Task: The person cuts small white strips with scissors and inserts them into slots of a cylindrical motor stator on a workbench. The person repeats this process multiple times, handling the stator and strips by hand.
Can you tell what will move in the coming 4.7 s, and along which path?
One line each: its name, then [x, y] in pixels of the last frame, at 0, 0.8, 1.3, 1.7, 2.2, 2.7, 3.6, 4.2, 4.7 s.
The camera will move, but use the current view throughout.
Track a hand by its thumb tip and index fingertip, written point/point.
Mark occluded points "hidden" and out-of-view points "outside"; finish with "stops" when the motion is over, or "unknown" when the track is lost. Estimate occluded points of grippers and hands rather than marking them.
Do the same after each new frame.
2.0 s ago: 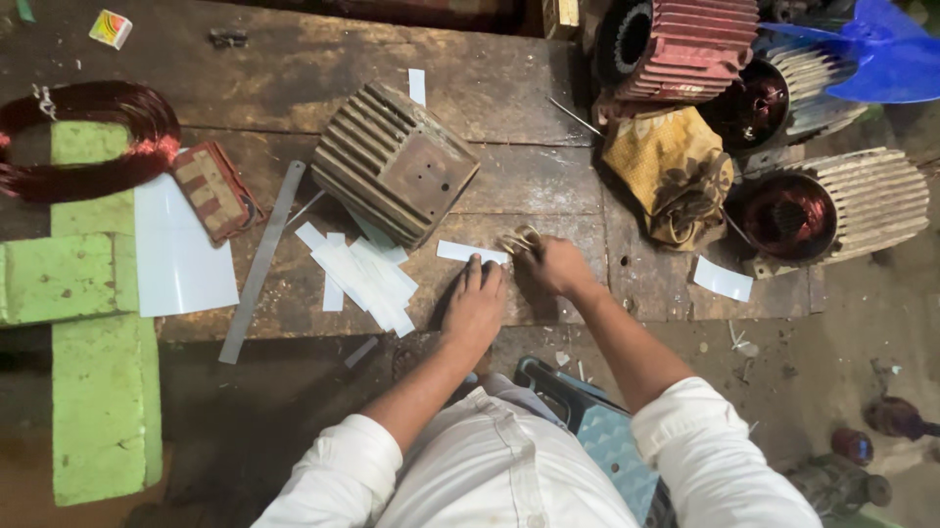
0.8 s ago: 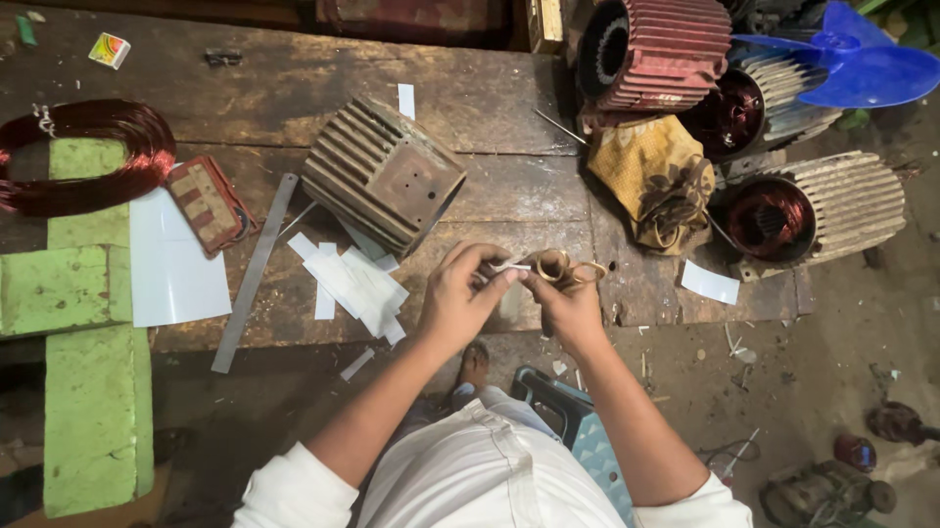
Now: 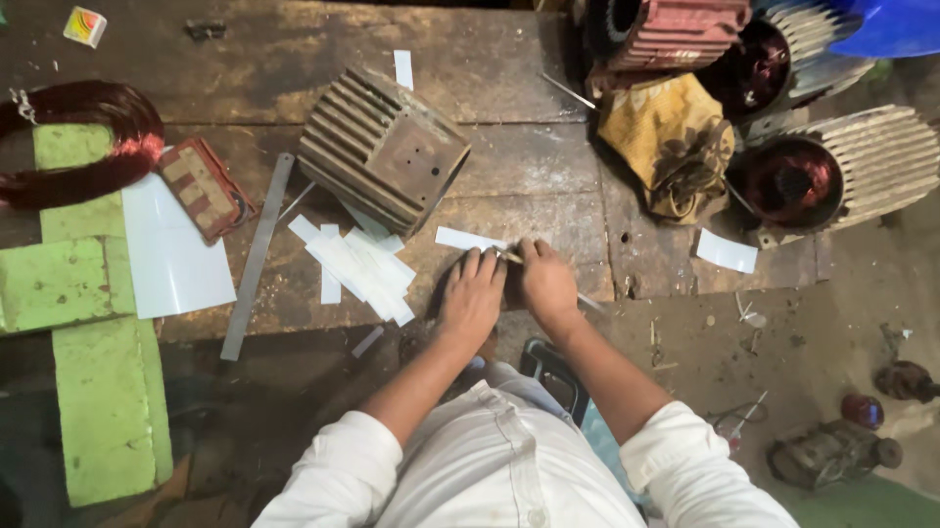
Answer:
gold-handled scissors: [540, 273] [532, 241] [526, 222] [547, 216] stops
small white insulation strip: [472, 242] [470, 243] [461, 241] [476, 220] [436, 232] [415, 212] [420, 223] hidden hidden
left hand: [495, 284]/[499, 258] [496, 277]/[500, 262] [491, 263]/[499, 243] [474, 224]/[477, 210] [404, 246]/[398, 236] [351, 289]/[342, 275] [342, 287]/[335, 275] [309, 195]/[264, 174] [328, 174]/[271, 159]
right hand: [520, 251]/[523, 239] [515, 237]/[515, 222] [513, 212]/[509, 197] [500, 239]/[513, 202] [429, 241]/[432, 217] [401, 208]/[402, 199] [416, 233]/[425, 212] [402, 222]/[409, 212] [427, 201]/[424, 194]

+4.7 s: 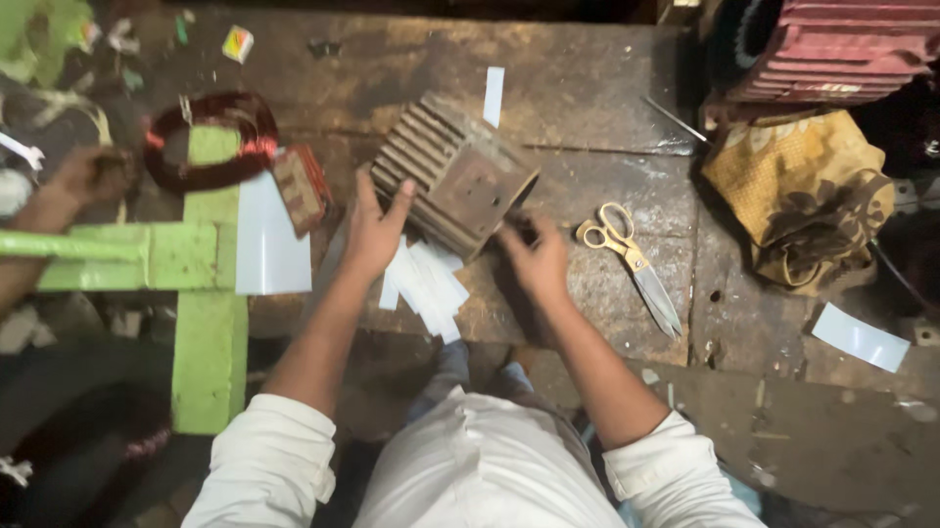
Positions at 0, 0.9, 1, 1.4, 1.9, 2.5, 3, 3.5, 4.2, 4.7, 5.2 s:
grey-brown finned motor stator: [454, 175] [487, 179] [488, 180] [485, 180] [475, 179] [466, 190] [458, 168] stops
small white insulation strip: hidden hidden hidden hidden hidden hidden hidden [485, 263] [460, 298] [454, 332] [495, 311]
left hand: [410, 185]/[367, 164] [473, 246]/[471, 240] [471, 243]/[471, 239] [474, 235]/[474, 237] [473, 230]/[467, 232] [414, 319]/[417, 288] [387, 285]/[391, 267] [477, 272]/[472, 254] [460, 299]/[456, 287] [446, 307]/[446, 284] [464, 330]/[466, 313]
right hand: [503, 221]/[504, 212] [556, 102]/[545, 119] [552, 102]/[542, 121] [549, 105]/[540, 120] [537, 103]/[532, 112] [526, 220]/[530, 210] [499, 241]/[513, 219] [502, 267]/[502, 253] [478, 318]/[476, 301] [482, 306]/[488, 295] [524, 315]/[527, 307]

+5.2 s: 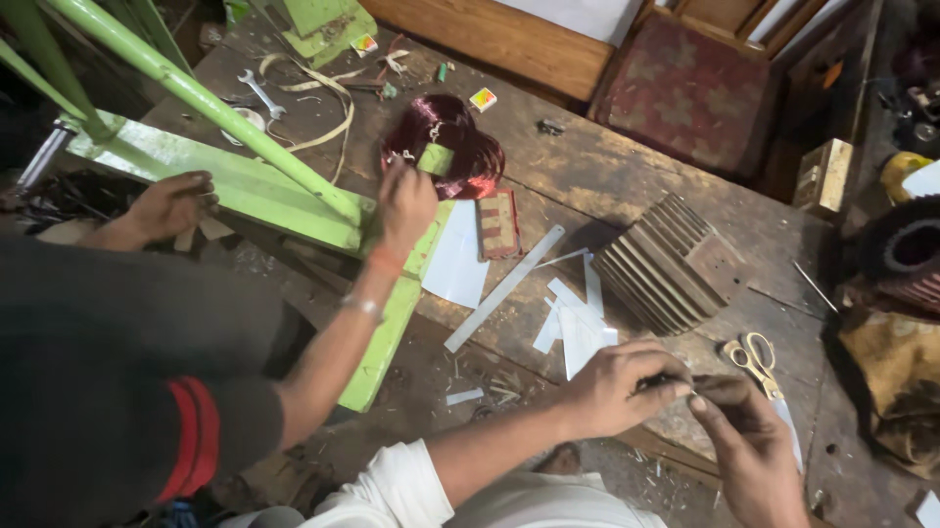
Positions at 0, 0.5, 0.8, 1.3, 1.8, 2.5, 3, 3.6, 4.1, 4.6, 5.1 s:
gold-handled scissors: [771, 389] [771, 389] [771, 389] [771, 389] [771, 389] [746, 401] [748, 425] [765, 425] [814, 439] [776, 431] [733, 429]
small white insulation strip: [687, 390] [682, 389] [717, 391] [744, 409] [769, 443] [668, 370] [671, 374] [673, 373] [751, 399] [684, 359] [655, 382]
left hand: [684, 396]/[677, 382] [664, 396]/[670, 362] [711, 396]/[710, 382] [751, 406]/[747, 388] [779, 445]/[769, 429] [681, 419]/[692, 396] [684, 429]/[698, 401] [703, 413]/[723, 407] [755, 401]/[745, 388] [716, 392]/[721, 383] [667, 429]/[682, 404]
right hand: [696, 404]/[699, 398] [716, 391]/[718, 373] [727, 404]/[729, 388] [759, 409]/[763, 399] [781, 450]/[776, 445] [730, 394]/[740, 381] [718, 409]/[725, 397] [733, 400]/[726, 403] [749, 409]/[760, 413] [745, 406]/[763, 404] [703, 408]/[708, 399]

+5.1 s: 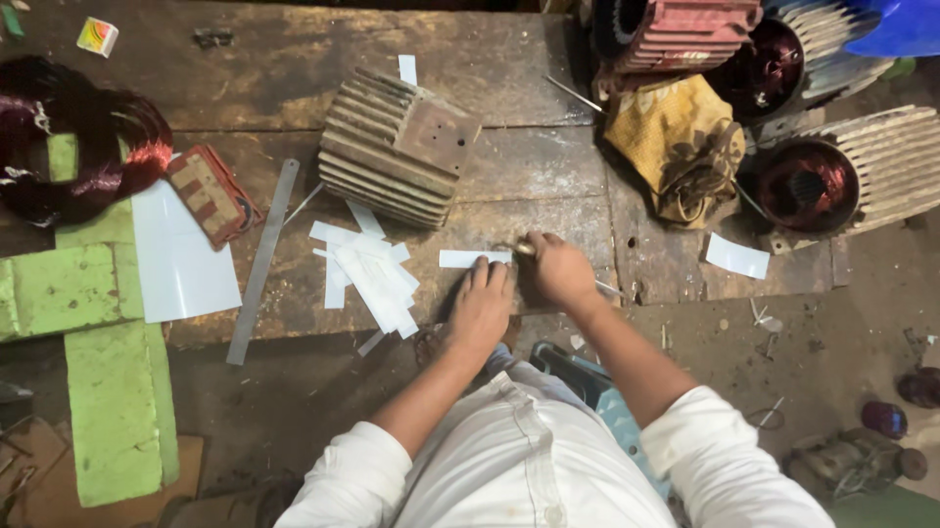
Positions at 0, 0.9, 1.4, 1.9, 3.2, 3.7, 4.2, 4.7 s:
gold-handled scissors: [555, 264] [549, 234] stops
grey-brown finned motor stator: [398, 148] [398, 148] [398, 148] [398, 148] [386, 147] [386, 155] [380, 156] [379, 148]
small white insulation strip: [474, 260] [466, 251] [460, 245] hidden hidden hidden hidden hidden
left hand: [501, 297]/[505, 266] [486, 266]/[496, 250] [444, 242]/[436, 233] [364, 282]/[350, 273] [306, 130]/[312, 146] [302, 142]/[295, 145] [298, 142]/[284, 145] [343, 251]/[343, 237]
right hand: [527, 258]/[530, 246] [529, 242]/[544, 208] [469, 257]/[467, 227] [404, 214]/[403, 207] [418, 199]/[416, 195] [421, 201]/[422, 189] [411, 195]/[413, 178] [472, 232]/[481, 228]

